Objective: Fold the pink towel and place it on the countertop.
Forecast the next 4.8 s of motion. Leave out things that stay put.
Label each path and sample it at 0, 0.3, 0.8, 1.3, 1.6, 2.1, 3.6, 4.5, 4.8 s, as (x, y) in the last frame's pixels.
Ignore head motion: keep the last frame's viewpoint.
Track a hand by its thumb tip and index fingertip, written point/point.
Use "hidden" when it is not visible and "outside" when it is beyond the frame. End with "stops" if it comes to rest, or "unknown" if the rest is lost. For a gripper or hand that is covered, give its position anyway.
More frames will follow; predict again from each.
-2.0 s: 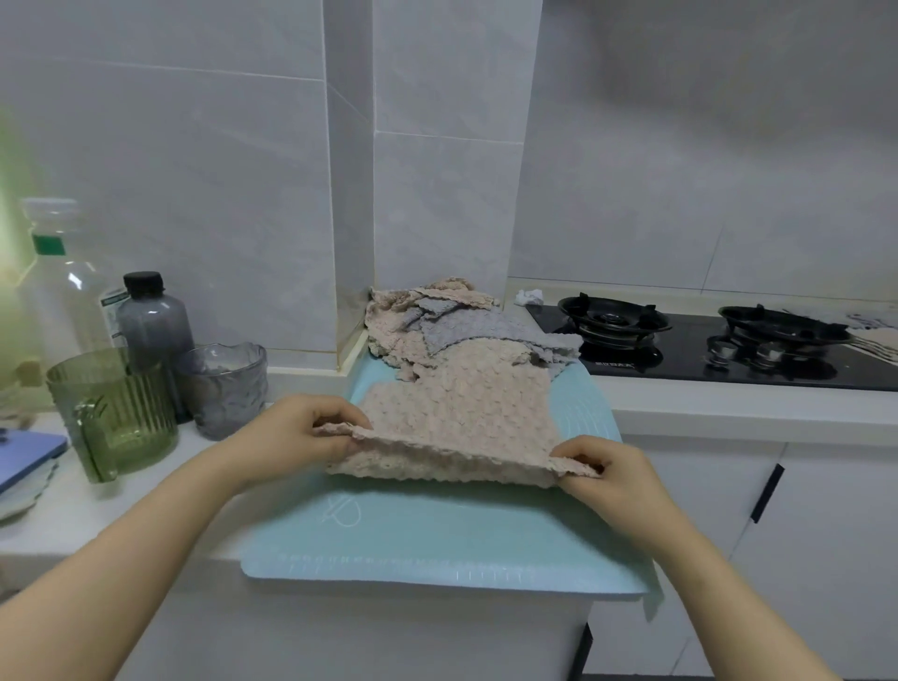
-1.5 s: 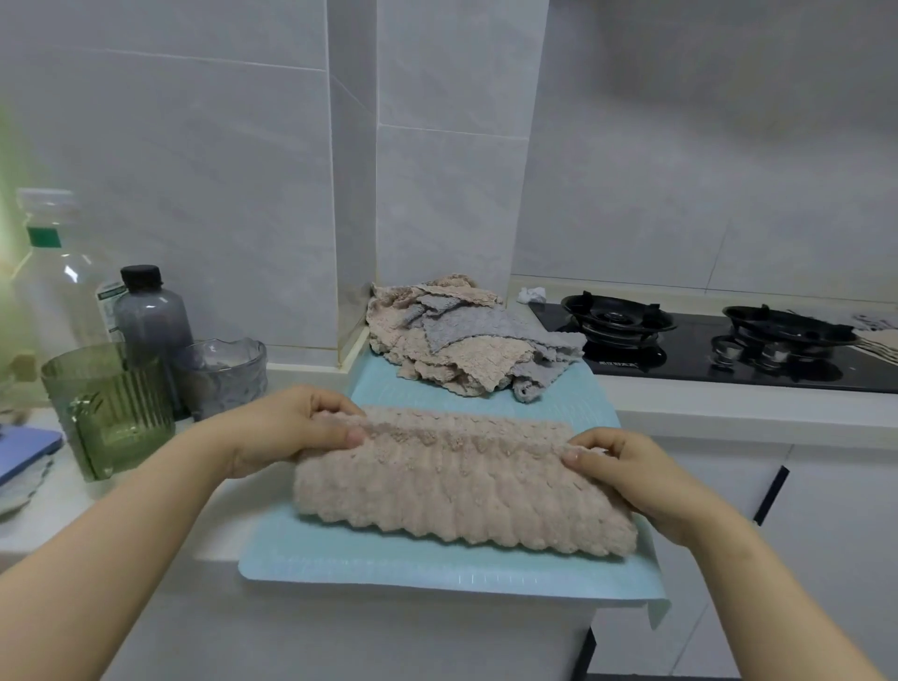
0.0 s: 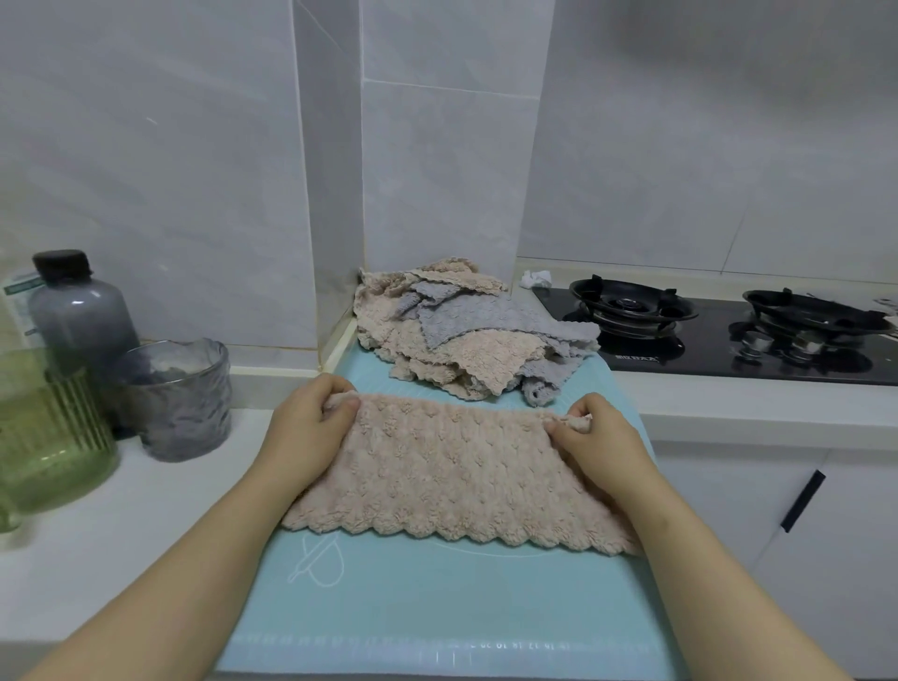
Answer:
pink scalloped towel: (456, 470) (449, 461) (451, 463) (445, 460) (457, 459) (460, 460) (391, 465) (391, 462) (379, 462)
left hand: (354, 394)/(358, 394) (344, 391)/(350, 392) (335, 393)/(346, 390) (327, 399)/(348, 397) (341, 387)/(353, 376) (485, 472)/(474, 428) (371, 397)/(377, 360) (378, 453)/(373, 407) (346, 434)/(321, 400)
right hand: (546, 416)/(568, 422) (547, 397)/(555, 404) (562, 415)/(554, 414) (551, 397)/(543, 397) (553, 397)/(571, 379) (557, 445)/(565, 394) (412, 384)/(398, 372) (422, 424)/(427, 404) (409, 440)/(440, 452)

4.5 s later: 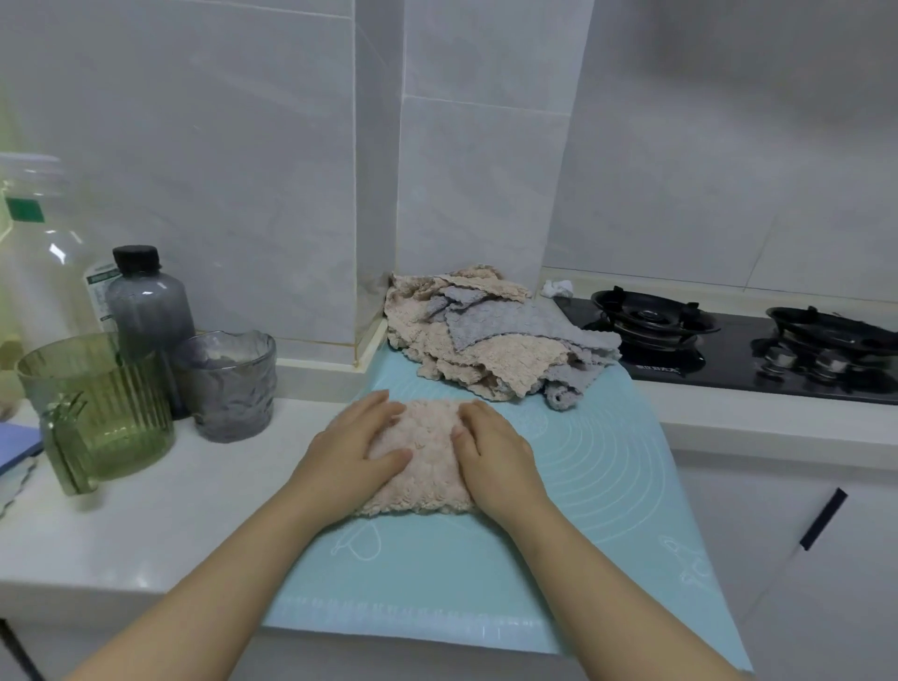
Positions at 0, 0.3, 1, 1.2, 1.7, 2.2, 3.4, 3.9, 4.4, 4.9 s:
pink scalloped towel: (424, 455) (410, 455) (430, 410) (429, 415) (449, 373) (737, 347) outside outside outside outside
left hand: (414, 445)/(408, 403) (383, 427)/(359, 395) (394, 402)/(363, 358) (388, 418)/(378, 371) (404, 420)/(413, 404) (669, 390)/(663, 368) outside outside outside outside
right hand: (455, 420)/(458, 403) (442, 435)/(469, 448) (465, 404)/(491, 352) (461, 412)/(488, 363) (472, 422)/(502, 382) (752, 441)/(744, 407) outside outside outside outside

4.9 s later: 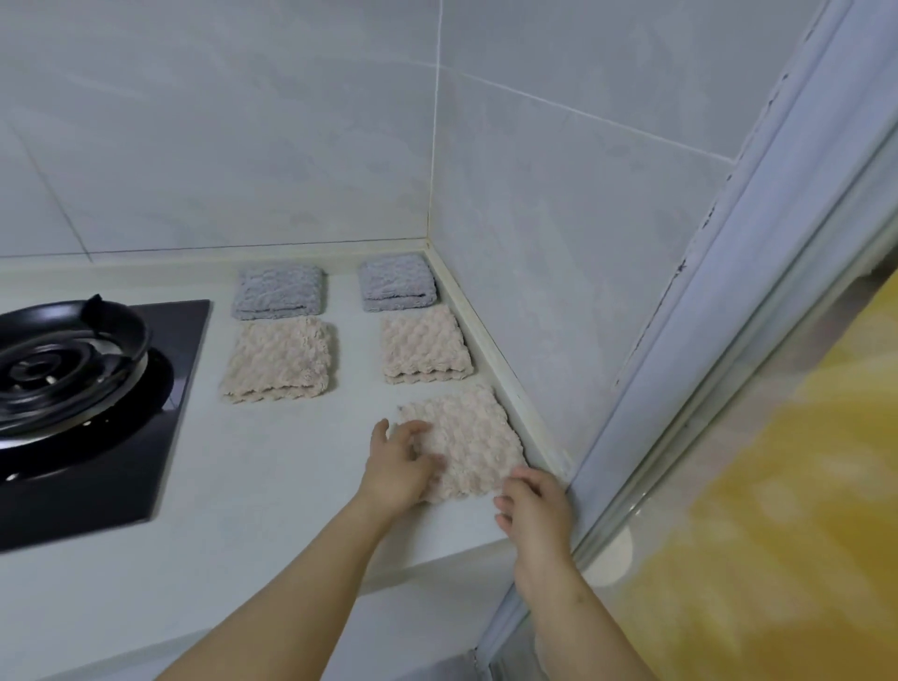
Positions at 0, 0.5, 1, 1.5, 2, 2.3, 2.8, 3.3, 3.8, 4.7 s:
pink scalloped towel: (460, 444) (435, 484) hidden hidden hidden hidden hidden hidden hidden hidden
left hand: (434, 457)/(431, 427) (40, 546)/(45, 518) unknown
right hand: (508, 486)/(506, 471) (149, 544)/(128, 541) unknown

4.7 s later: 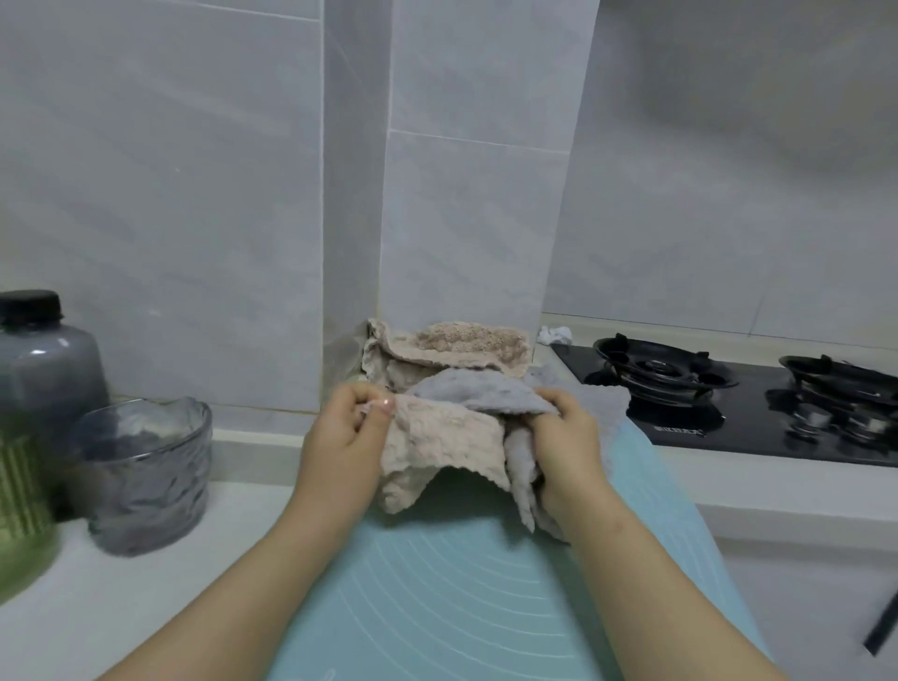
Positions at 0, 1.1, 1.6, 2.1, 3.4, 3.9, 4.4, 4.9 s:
pink checker-textured towel: (435, 445) (426, 411) (495, 471) (440, 611) (445, 575) (452, 586) (472, 578) (491, 643)
gray towel: (526, 407) (571, 425) stops
left hand: (388, 391)/(393, 405) (334, 350)/(329, 344) (389, 361)/(423, 354) (363, 469)/(378, 485) (379, 437)/(368, 390) (437, 605)/(458, 561) (439, 641)/(458, 575) outside
right hand: (527, 410)/(509, 391) (499, 416)/(470, 395) (536, 326)/(519, 310) (563, 528)/(565, 514) (582, 428)/(614, 412) (583, 582)/(631, 619) (641, 548)/(615, 523) outside

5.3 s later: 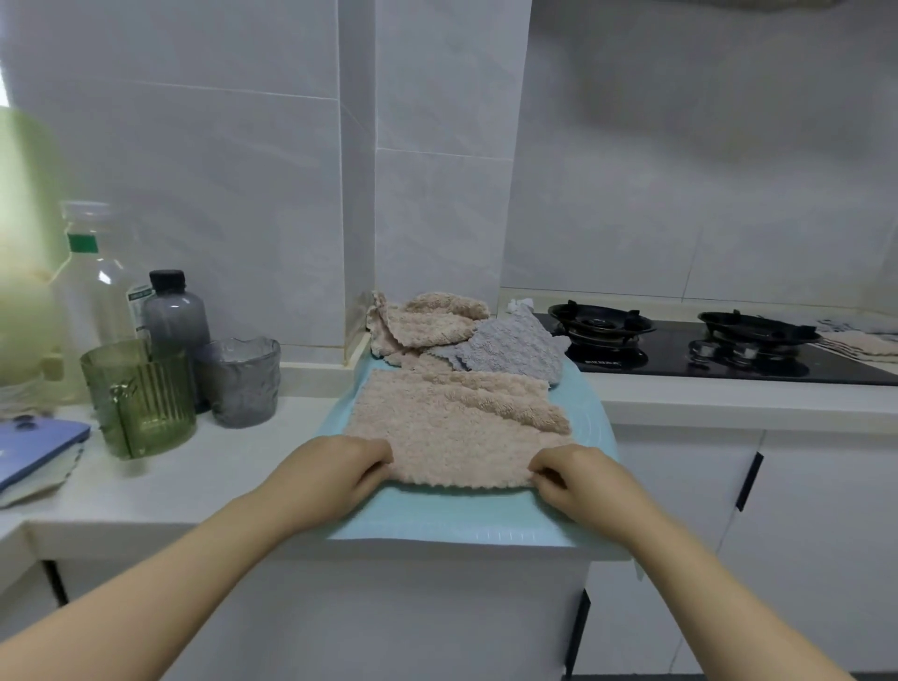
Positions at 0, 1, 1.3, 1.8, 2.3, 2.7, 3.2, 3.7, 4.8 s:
pink checker-textured towel: (456, 430) (460, 449) (455, 445) (448, 454) (452, 453) (450, 430) (447, 430) (453, 428) (385, 419)
left hand: (400, 456)/(389, 456) (370, 394)/(369, 405) (374, 393)/(370, 398) (373, 400)/(372, 402) (373, 406)/(368, 405) (361, 377)/(369, 376) (389, 362)/(402, 351) (458, 438)/(453, 409) (347, 413)/(354, 399)
right hand: (532, 463)/(526, 469) (554, 398)/(550, 406) (536, 396)/(531, 404) (528, 412)/(528, 416) (533, 414)/(538, 419) (537, 374)/(528, 364) (531, 408)/(546, 393) (529, 418)/(539, 428) (402, 397)/(400, 399)

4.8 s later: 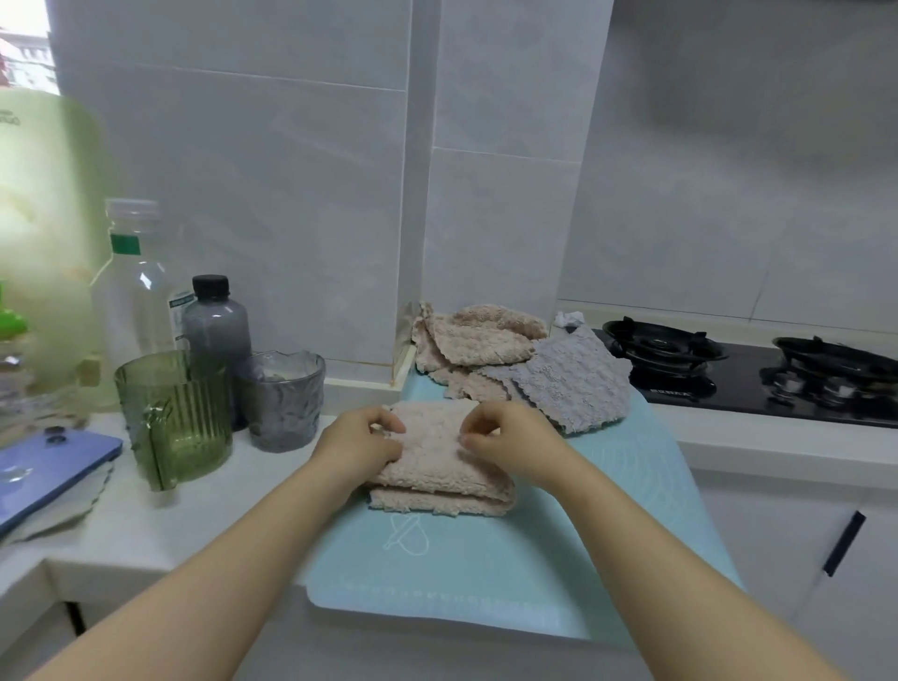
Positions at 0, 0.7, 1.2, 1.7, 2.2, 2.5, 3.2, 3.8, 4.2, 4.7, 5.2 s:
pink checker-textured towel: (438, 458) (438, 473) (446, 452) (446, 423) (651, 390) outside outside outside outside outside hidden
left hand: (395, 447)/(405, 432) (425, 445)/(427, 421) (435, 444)/(426, 422) (411, 449)/(393, 438) (606, 396)/(593, 376) (886, 413)/(885, 395) outside outside outside outside outside
right hand: (459, 435)/(456, 436) (446, 452)/(448, 426) (448, 456)/(450, 426) (461, 456)/(498, 451) (659, 430)/(661, 432) outside outside outside outside outside outside

